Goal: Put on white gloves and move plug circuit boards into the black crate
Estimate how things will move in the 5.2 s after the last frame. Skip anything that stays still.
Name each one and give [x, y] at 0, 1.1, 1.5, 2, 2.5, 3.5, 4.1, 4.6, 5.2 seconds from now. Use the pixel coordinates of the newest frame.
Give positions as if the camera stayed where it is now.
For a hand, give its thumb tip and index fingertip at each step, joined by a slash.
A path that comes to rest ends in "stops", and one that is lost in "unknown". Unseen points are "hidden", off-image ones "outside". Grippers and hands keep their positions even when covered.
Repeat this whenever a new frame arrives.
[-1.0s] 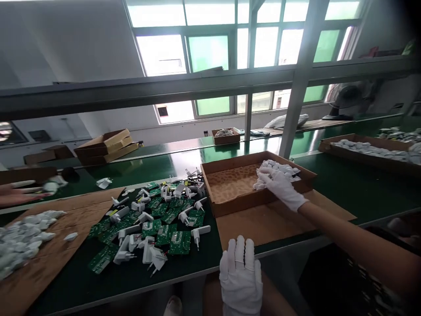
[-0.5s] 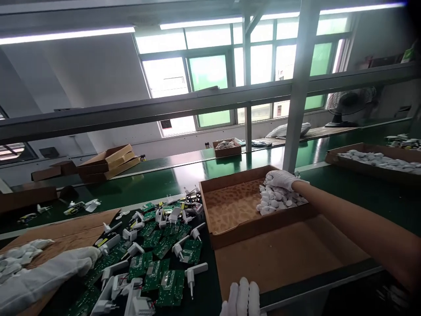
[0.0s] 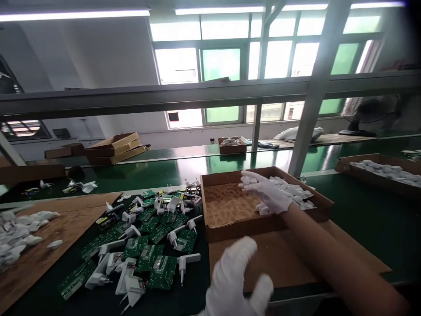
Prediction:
handful of small white plastic parts: [257, 191] [243, 196] [238, 196] [236, 200] [233, 201] [229, 197] [230, 195] [231, 196] [236, 198]
right hand: [244, 186]/[242, 173] [242, 188]/[239, 183] [240, 193]/[239, 185] [244, 189]/[243, 182] [240, 193]/[238, 185] [247, 186]/[247, 180] [254, 214]/[253, 207] [264, 205]/[261, 197] [279, 207]/[257, 197]

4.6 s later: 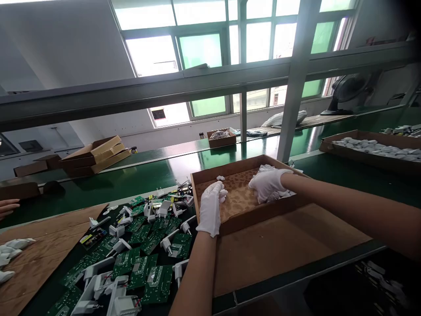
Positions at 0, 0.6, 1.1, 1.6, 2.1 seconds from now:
handful of small white plastic parts: [222, 192] [228, 194] [223, 193] [223, 185] [229, 187]
left hand: [222, 182]/[222, 182] [230, 185]/[230, 185] [221, 180]/[220, 176] [235, 188]/[224, 178] [239, 198]/[233, 183]
right hand: [257, 196]/[253, 188] [271, 196]/[249, 189] [248, 167]/[239, 169] [245, 174]/[230, 169] [235, 191]/[229, 177]

